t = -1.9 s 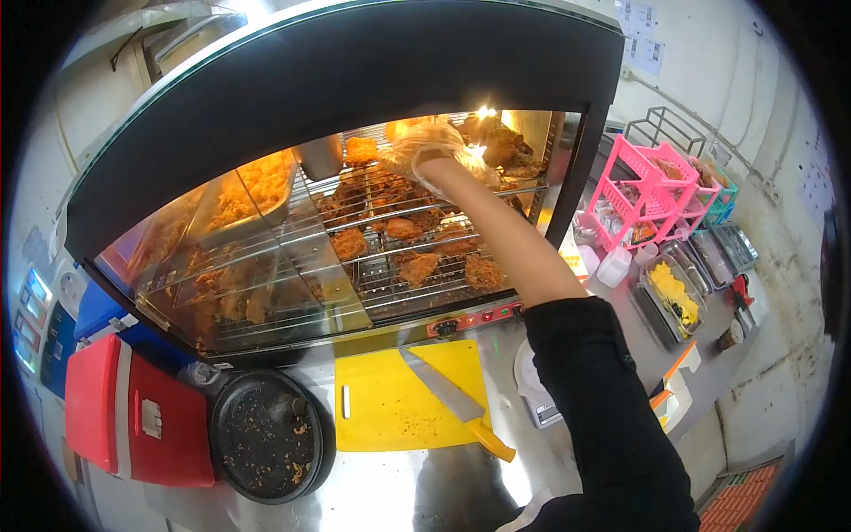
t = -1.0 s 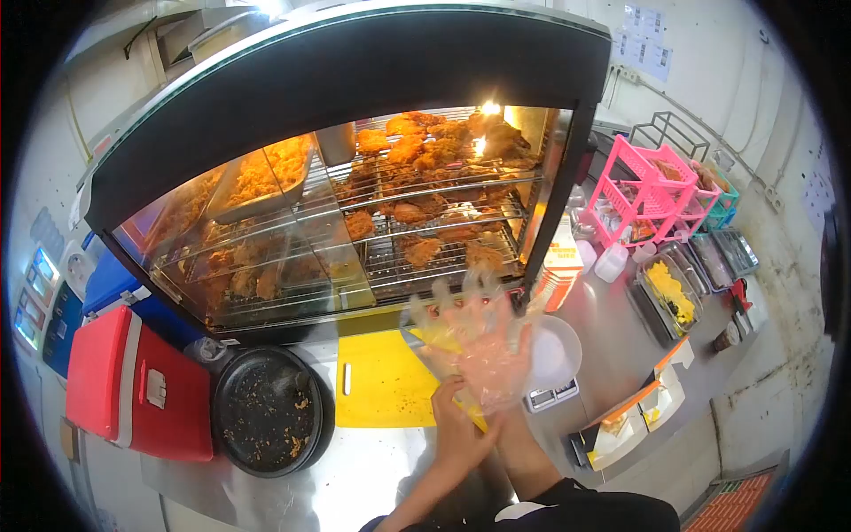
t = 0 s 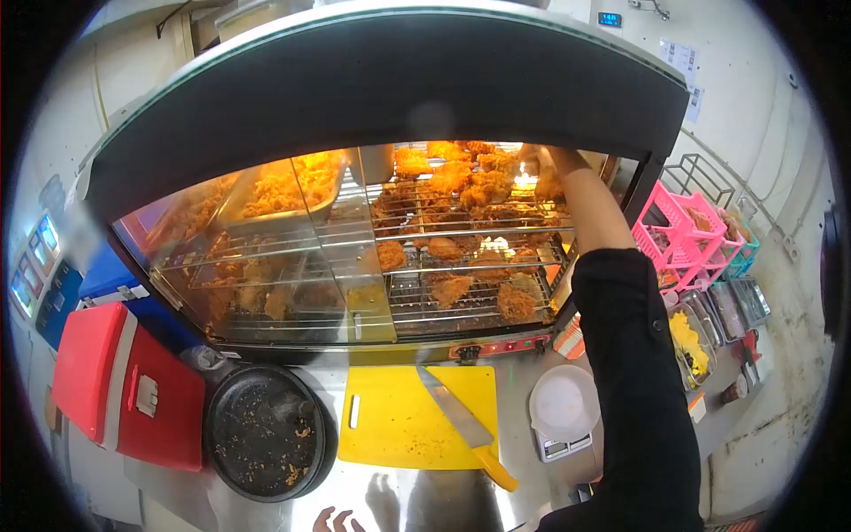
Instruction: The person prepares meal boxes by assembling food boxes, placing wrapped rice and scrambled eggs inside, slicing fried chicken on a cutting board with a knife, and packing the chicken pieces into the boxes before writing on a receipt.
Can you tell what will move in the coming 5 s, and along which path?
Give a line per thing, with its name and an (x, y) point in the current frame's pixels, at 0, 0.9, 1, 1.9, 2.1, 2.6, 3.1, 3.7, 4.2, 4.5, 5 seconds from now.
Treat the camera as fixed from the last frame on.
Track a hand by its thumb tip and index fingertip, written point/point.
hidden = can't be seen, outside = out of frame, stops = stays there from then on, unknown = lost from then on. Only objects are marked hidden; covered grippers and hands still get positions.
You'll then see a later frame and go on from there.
yellow-handled knife: (468, 428) (468, 428) (468, 428) (468, 428) (468, 428) (480, 437) (438, 460) (420, 443) (420, 444) (420, 448) (405, 452)
fried chicken cutlet: hidden (532, 203) (493, 310) (409, 445) (418, 446) stops
fried chicken cutlet: hidden (525, 179) (502, 271) (418, 408) (420, 408) (420, 408) (419, 411) (412, 415) stops
left hand: (353, 522)/(348, 512) outside outside outside/(294, 530) outside/(309, 526) (412, 458)/(405, 453) (400, 403)/(407, 398) (435, 399)/(455, 381) (437, 386)/(454, 370) (435, 386)/(450, 369) (426, 385)/(441, 365)
right hand: (523, 152)/(536, 146) (529, 208)/(546, 187) (489, 329)/(513, 279) (422, 462)/(396, 436) (431, 454)/(421, 423) (496, 467)/(502, 446) (443, 494)/(445, 498) (436, 480)/(435, 475) (432, 476)/(433, 475) (426, 472)/(436, 477) (411, 479)/(421, 481)

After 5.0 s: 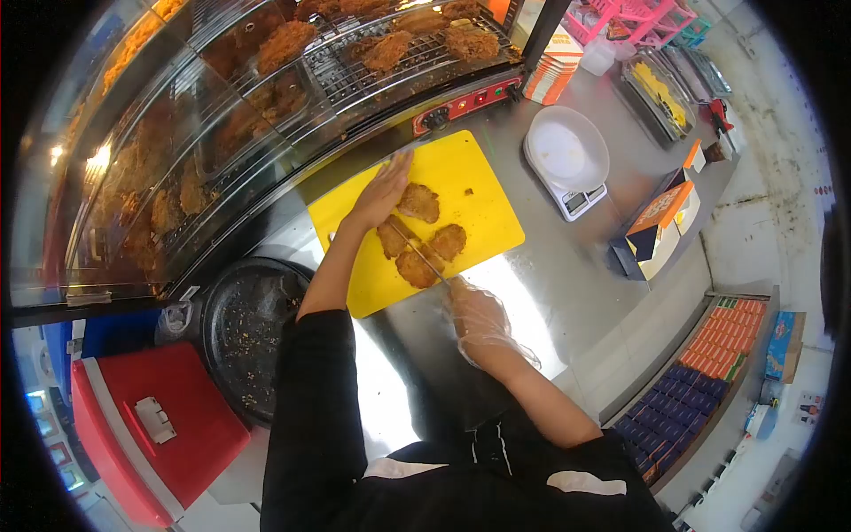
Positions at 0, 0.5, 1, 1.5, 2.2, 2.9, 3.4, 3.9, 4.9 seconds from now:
yellow-handled knife: (429, 263) (434, 264) (430, 263) (419, 274) (420, 269) (451, 226) (450, 234) (451, 239) (453, 224)
right hand: (448, 297)/(459, 293) (456, 294)/(459, 287) (458, 294)/(458, 290) (451, 310)/(446, 300) (435, 278)/(445, 270) (484, 256)/(489, 248) (478, 263)/(482, 259) (475, 264)/(484, 266) (474, 245)/(483, 239)

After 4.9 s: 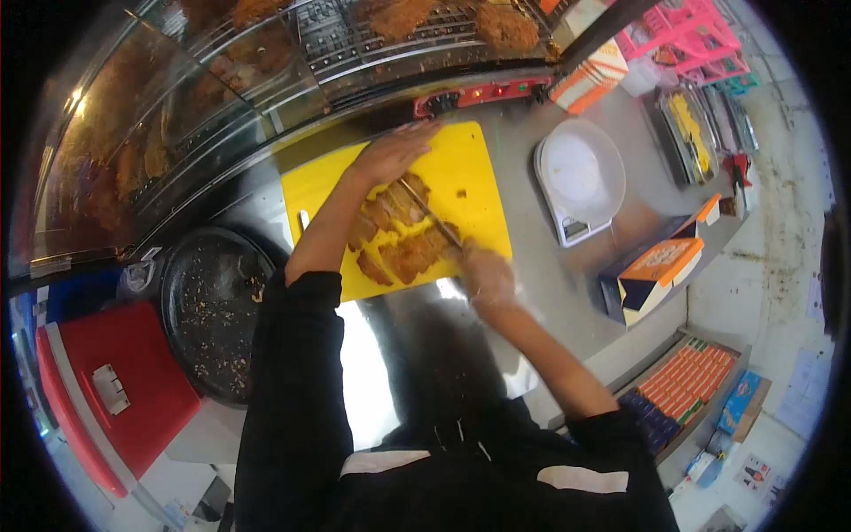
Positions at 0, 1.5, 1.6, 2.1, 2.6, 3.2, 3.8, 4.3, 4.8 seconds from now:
yellow-handled knife: (437, 223) (486, 221) stops
fried chicken cutlet: (412, 254) (399, 257) (407, 251) (413, 264) (405, 263) (390, 247) (598, 302) (721, 310) (732, 304)
fried chicken slice: (374, 269) (372, 289) (383, 297) stops
left hand: (429, 142)/(440, 117) (337, 425)/(329, 409) (337, 423)/(329, 407) (335, 421)/(328, 406) (335, 421)/(328, 407) (334, 421)/(328, 408) (346, 432)/(331, 416) (470, 404)/(454, 391) (480, 400)/(462, 387)
right hand: (455, 255)/(467, 248) (395, 270)/(412, 247) (418, 253)/(426, 240) (426, 257)/(424, 230) (405, 289)/(404, 268) (384, 269)/(378, 253) (614, 351)/(629, 310) (737, 315)/(738, 313) (744, 310)/(743, 290)

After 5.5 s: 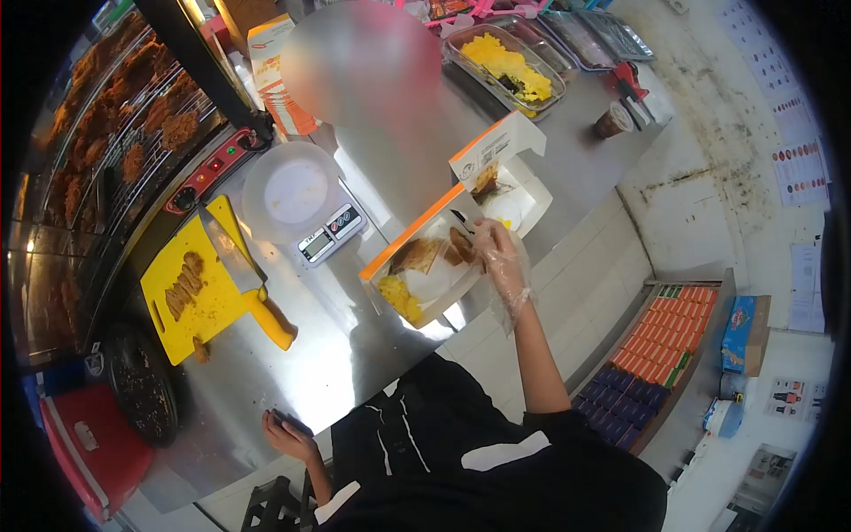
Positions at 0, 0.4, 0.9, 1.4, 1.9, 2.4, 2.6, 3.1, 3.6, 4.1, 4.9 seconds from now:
fried chicken slice: (201, 350) (201, 350) (201, 350) (202, 356) (209, 347) (504, 268) (482, 262) (457, 277) stops
left hand: (283, 421)/(272, 413) (282, 421)/(270, 413) (274, 433)/(266, 422) (247, 476)/(238, 471) (239, 446)/(229, 440) (318, 411)/(308, 403) (317, 405)/(306, 397) (317, 400)/(304, 391) stops
right hand: (483, 232)/(477, 226) (480, 254)/(495, 224) (467, 247)/(472, 230) (189, 362)/(191, 355) (190, 365)/(183, 351) (508, 272)/(498, 259) (486, 265)/(488, 249) (456, 259)/(449, 237) (486, 237)/(481, 233) (475, 248)/(474, 232) (482, 263)/(486, 247)

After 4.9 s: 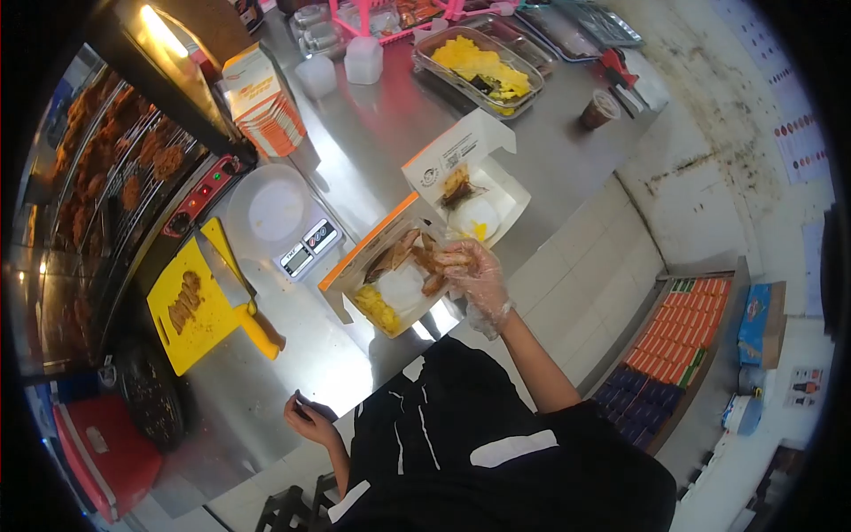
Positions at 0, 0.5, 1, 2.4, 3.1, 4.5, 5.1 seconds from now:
fried chicken cutlet: (185, 302) (185, 302) hidden (187, 304) (180, 308) (504, 196) (502, 201)
left hand: (304, 406)/(295, 397) (343, 353)/(334, 342) (411, 287)/(405, 270) (240, 480)/(244, 487) (233, 481)/(236, 484) (351, 315)/(330, 313) (358, 306)/(353, 295)
right hand: (443, 269)/(448, 253) (462, 299)/(468, 286) (436, 280)/(440, 274) (197, 305)/(188, 296) (169, 328)/(163, 297) (508, 180)/(515, 162) (549, 187)/(544, 173)

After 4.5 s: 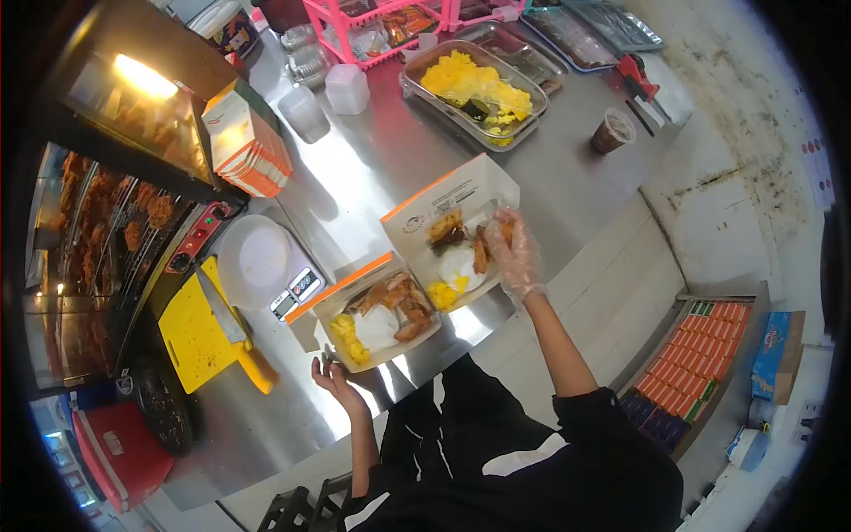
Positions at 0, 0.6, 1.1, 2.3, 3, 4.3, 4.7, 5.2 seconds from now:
fried chicken cutlet: (407, 303) (407, 303) (407, 303) (398, 314) (400, 304) (388, 309) stops
left hand: (331, 364)/(314, 358) (336, 358)/(335, 343) stops
right hand: (491, 234)/(500, 211) (539, 239)/(535, 222) (445, 300)/(440, 283) (425, 332)/(429, 311) (418, 345)/(411, 316) (386, 303)/(388, 291) (405, 315)/(400, 302) (385, 304)/(383, 294)

